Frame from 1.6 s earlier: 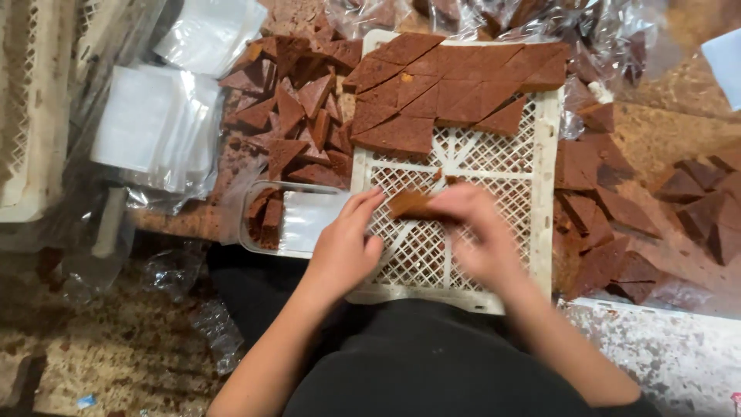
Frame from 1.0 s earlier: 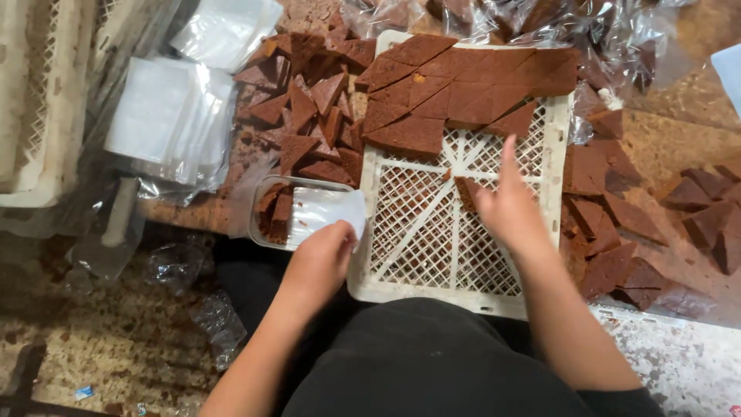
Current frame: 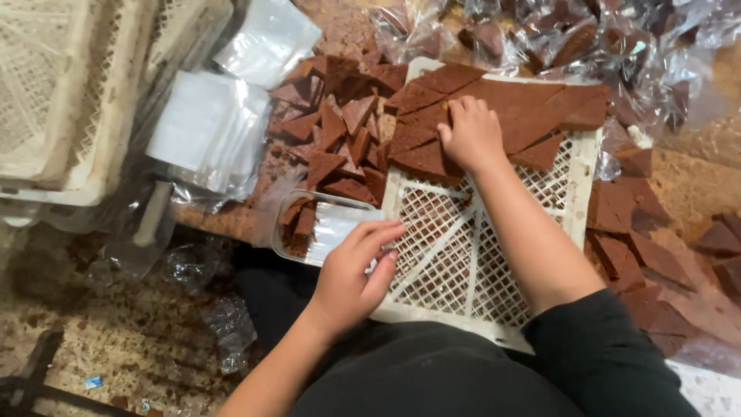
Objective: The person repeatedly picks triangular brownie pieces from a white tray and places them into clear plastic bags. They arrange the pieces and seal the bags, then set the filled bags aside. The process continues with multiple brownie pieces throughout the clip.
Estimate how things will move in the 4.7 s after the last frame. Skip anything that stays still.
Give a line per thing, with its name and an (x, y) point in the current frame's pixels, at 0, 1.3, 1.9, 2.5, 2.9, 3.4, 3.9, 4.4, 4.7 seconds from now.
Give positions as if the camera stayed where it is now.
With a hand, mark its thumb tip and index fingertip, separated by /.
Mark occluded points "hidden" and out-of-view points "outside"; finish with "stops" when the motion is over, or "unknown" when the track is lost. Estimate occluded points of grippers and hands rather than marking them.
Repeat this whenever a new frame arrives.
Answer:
triangular brownie piece: hidden (470, 302) (485, 342) (491, 334) (481, 310) (490, 317) (478, 315) (469, 286) (334, 119)
left hand: (394, 255)/(408, 230) (442, 289)/(449, 257) (450, 303)/(458, 283) (454, 301)/(465, 279) (444, 281)/(452, 259) (454, 292)/(459, 269) (447, 289)/(455, 266) (436, 282)/(435, 241) (378, 251)/(384, 246)
right hand: (440, 127)/(451, 105) (451, 291)/(453, 269) (456, 301)/(456, 302) (486, 291)/(478, 299) (494, 293)/(499, 279) (492, 277)/(490, 262) (528, 268)/(523, 258) (514, 311)/(510, 301) (553, 339)/(573, 350)

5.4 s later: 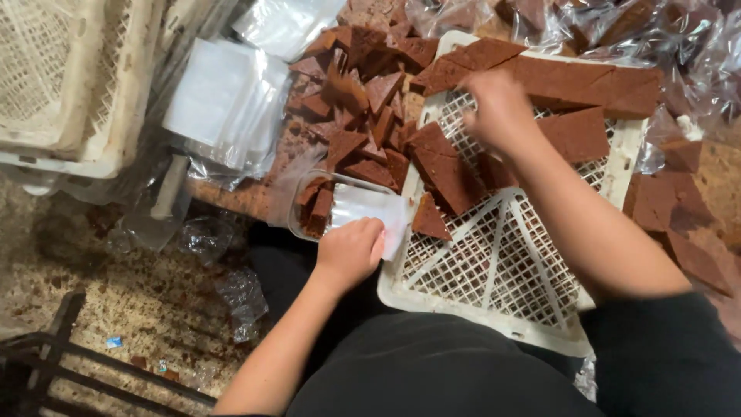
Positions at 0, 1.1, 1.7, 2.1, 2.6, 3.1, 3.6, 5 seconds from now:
triangular brownie piece: (463, 197) (446, 214) (443, 256) (384, 83) stops
triangular brownie piece: hidden hidden hidden hidden (459, 203) (453, 272) stops
clear plastic bag: (388, 226) (417, 225) (381, 266) (207, 251) hidden hidden hidden hidden
left hand: (382, 235)/(375, 235) (428, 224)/(436, 202) (398, 268)/(409, 264) (252, 276)/(218, 277) (318, 229)/(302, 248) (364, 70)/(350, 68) (351, 78)/(356, 76) (355, 218)/(355, 193)
right hand: (466, 112)/(456, 91) (433, 232)/(432, 206) (439, 274)/(429, 265) (422, 152)/(431, 121) (457, 220)/(456, 206) (468, 293)/(480, 298) (471, 290)/(483, 295) (464, 291)/(478, 289)

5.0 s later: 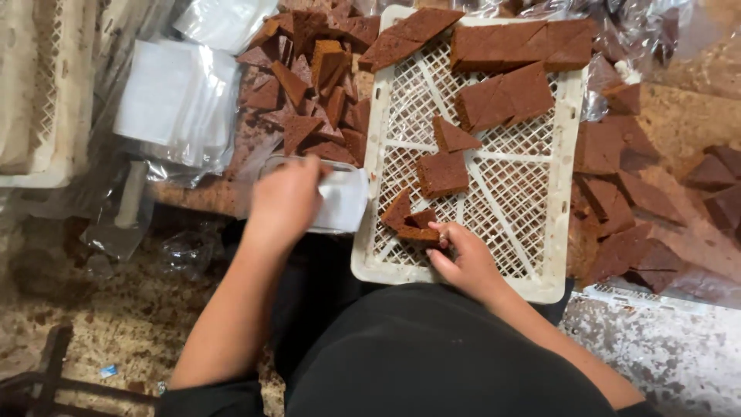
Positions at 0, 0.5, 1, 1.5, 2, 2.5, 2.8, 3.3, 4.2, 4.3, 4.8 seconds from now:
triangular brownie piece: (453, 137) (453, 137) (453, 137) (453, 137) (453, 137) (453, 137) (453, 137) (453, 137) (453, 137) (441, 145) (375, 175)
triangular brownie piece: (418, 234) (457, 202) (445, 179) (392, 190) (427, 190) hidden hidden hidden hidden hidden hidden
triangular brownie piece: (423, 218) hidden hidden hidden hidden (446, 216) (394, 205) hidden hidden hidden hidden
clear plastic bag: (344, 199) (345, 197) (344, 193) (394, 184) (431, 205) hidden hidden hidden hidden hidden hidden
clear plastic bag: hidden hidden hidden hidden hidden (345, 197) (388, 199) hidden hidden hidden hidden
clear plastic bag: hidden hidden hidden hidden hidden hidden hidden hidden (339, 197) (340, 198) (382, 172)
left hand: (315, 199)/(311, 174) (353, 207)/(341, 204) (353, 215)/(355, 211) (387, 243)/(421, 196) (442, 249)/(457, 244) (349, 210)/(355, 204) (381, 211)/(395, 172) (356, 220)/(350, 217) (351, 223)/(354, 214) (356, 220)/(348, 214) (396, 209)/(411, 178)
right hand: (429, 255)/(442, 251) (475, 211)/(487, 191) (464, 195)/(480, 176) (426, 220)/(431, 178) (420, 196)/(422, 176) (440, 234)/(441, 207) (419, 240)/(392, 206) (403, 207)/(406, 175) (446, 137)/(452, 75) (439, 170)/(452, 103) (403, 229)/(408, 222)

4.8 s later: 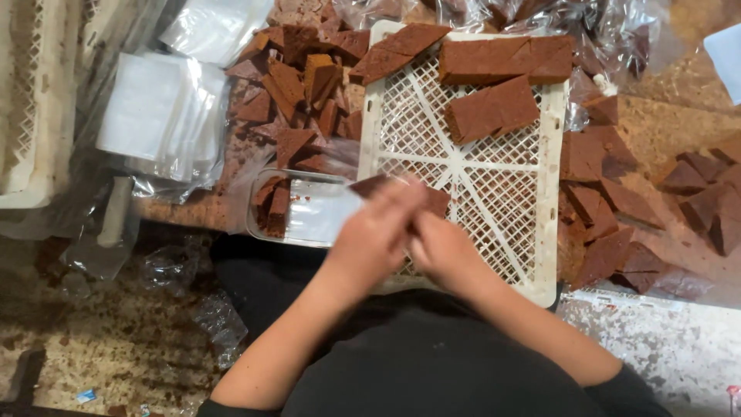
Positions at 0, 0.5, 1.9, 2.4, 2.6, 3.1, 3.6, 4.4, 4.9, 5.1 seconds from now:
triangular brownie piece: (424, 197) (424, 197) (408, 208) hidden hidden hidden hidden hidden hidden hidden
triangular brownie piece: (521, 101) (521, 101) (521, 101) (521, 101) (519, 98) (459, 188) (459, 209) hidden hidden hidden
triangular brownie piece: (498, 109) (498, 109) (498, 109) (498, 109) (498, 109) (498, 109) (498, 109) (498, 109) (465, 117) (458, 123)
left hand: (397, 222)/(413, 192) (359, 237)/(348, 231) (366, 225)/(378, 187) (349, 252)/(353, 231) (348, 247)/(347, 238) (344, 250)/(339, 253) (335, 255)/(349, 229) (348, 239)/(349, 225) (354, 233)/(349, 231) (351, 236)/(357, 228)
right hand: (404, 241)/(407, 234) (418, 223)/(428, 199) (422, 232)/(400, 214) (541, 100)/(577, 39) (499, 120)/(541, 96) (474, 196)/(460, 180) (468, 231)/(459, 209) (502, 149)/(494, 93) (474, 141)/(455, 119) (461, 146)/(447, 105)

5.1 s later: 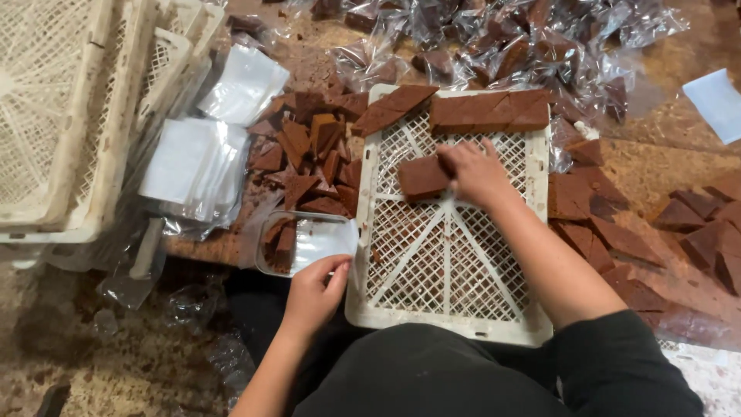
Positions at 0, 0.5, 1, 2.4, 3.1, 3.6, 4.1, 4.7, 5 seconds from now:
triangular brownie piece: (447, 166) (387, 249) (384, 87) hidden hidden hidden hidden hidden hidden
triangular brownie piece: (411, 184) (411, 184) (411, 184) (399, 195) (392, 221) hidden hidden hidden hidden
triangular brownie piece: (537, 109) (537, 109) (537, 109) (537, 109) (537, 109) (537, 106) (515, 149) stops
triangular brownie piece: hidden hidden hidden hidden hidden hidden (425, 242) (386, 256) (439, 238)
clear plastic bag: (336, 244) (379, 257) (401, 74) hidden hidden hidden hidden hidden hidden
clear plastic bag: hidden hidden hidden (338, 244) (403, 226) hidden hidden hidden hidden
clear plastic bag: hidden hidden hidden hidden hidden (335, 246) (334, 244) (383, 250) (439, 241)
left hand: (347, 267)/(352, 260) (377, 275)/(391, 240) (355, 278)/(353, 261) (354, 266)/(346, 262) (410, 285)/(430, 255) (341, 265)/(341, 266) (333, 251)/(337, 243) (376, 266)/(385, 231) (363, 265)/(381, 253)
right hand: (454, 187)/(438, 151) (402, 271)/(391, 255) (431, 150)/(452, 96) (403, 203)/(416, 164) (413, 235)/(408, 223) (466, 97)/(482, 82) (427, 234)/(437, 212) (410, 287)/(379, 259) (461, 256)/(435, 220)

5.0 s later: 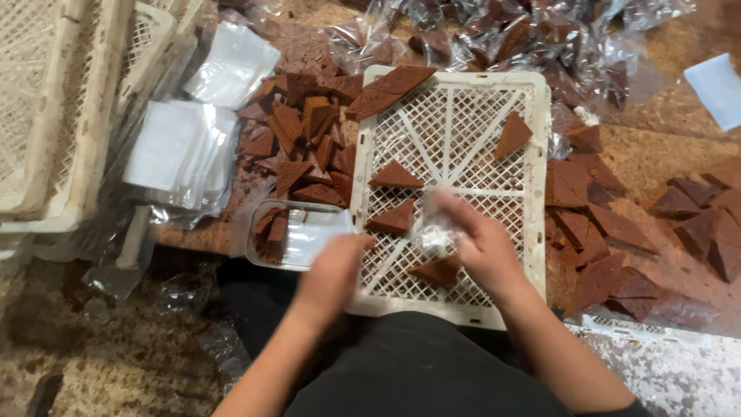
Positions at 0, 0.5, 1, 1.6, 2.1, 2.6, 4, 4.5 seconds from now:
triangular brownie piece: (395, 219) (395, 219) (395, 219) (395, 219) (395, 219) (395, 219) (395, 219) (401, 246)
triangular brownie piece: (479, 237) (479, 237) (479, 237) (479, 237) (442, 288) (440, 265) (403, 86) hidden
triangular brownie piece: (438, 272) (451, 289) (393, 257) hidden hidden hidden hidden hidden
clear plastic bag: hidden (328, 235) (384, 251) hidden hidden hidden hidden hidden
clear plastic bag: hidden hidden hidden (332, 231) (332, 236) (363, 238) (404, 67) hidden
left hand: (356, 256)/(374, 244) (329, 255)/(330, 249) (371, 267)/(387, 232) (341, 261)/(335, 260) (332, 258)/(336, 253) (351, 267)/(367, 235) (348, 253)/(339, 234) (336, 254)/(339, 247)
right hand: (457, 247)/(430, 209) (443, 317)/(440, 279) (408, 275)/(386, 258) (482, 184)/(514, 152) (444, 279)/(452, 248) (462, 270)/(473, 251) (429, 204)/(437, 154) (398, 273)/(407, 241)

